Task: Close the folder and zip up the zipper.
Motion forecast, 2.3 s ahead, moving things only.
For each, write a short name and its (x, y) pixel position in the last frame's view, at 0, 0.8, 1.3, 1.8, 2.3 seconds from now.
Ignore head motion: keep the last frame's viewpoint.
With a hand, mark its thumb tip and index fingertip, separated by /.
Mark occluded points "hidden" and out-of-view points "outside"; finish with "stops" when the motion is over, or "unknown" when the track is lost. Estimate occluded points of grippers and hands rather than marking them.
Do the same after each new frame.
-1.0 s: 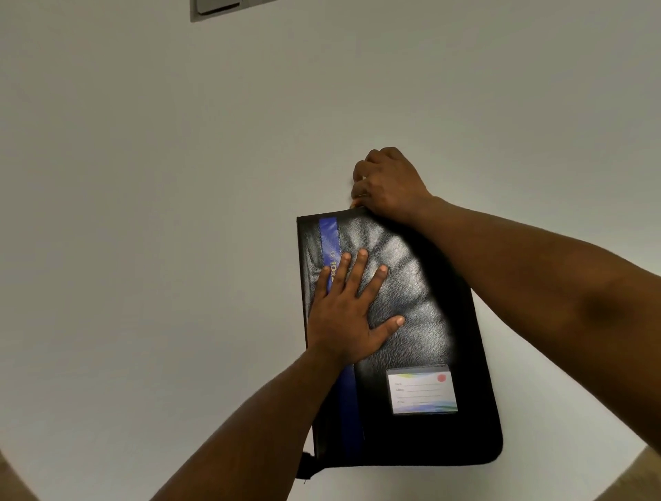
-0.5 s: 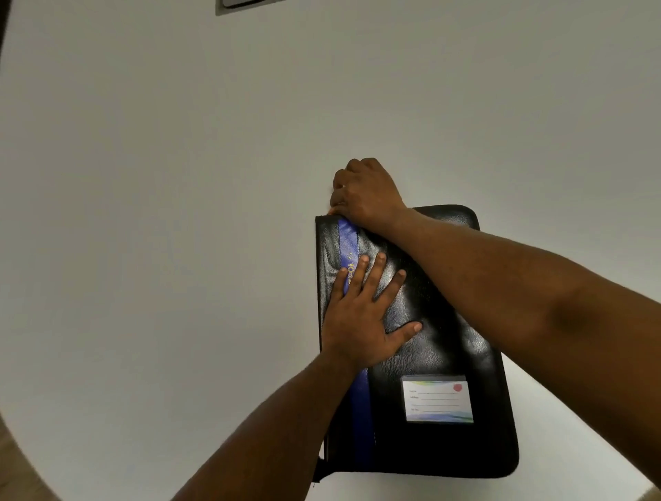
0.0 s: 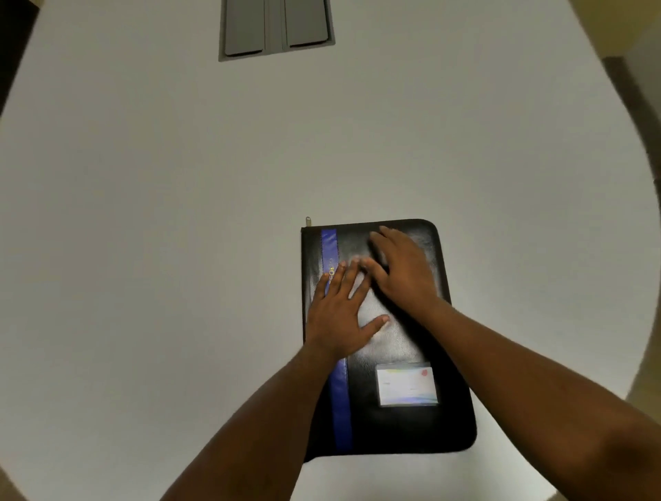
black portfolio folder with blue stripe: (380, 331) (359, 333) (292, 328) (302, 281) (294, 290)
left hand: (383, 312)/(365, 271) (341, 359)/(313, 318) (273, 332)/(248, 295) (288, 290)/(259, 256) (282, 301)/(254, 266)
right hand: (365, 259)/(374, 234) (395, 346)/(421, 306) (319, 321)/(345, 282) (322, 279)/(344, 243) (308, 280)/(330, 242)

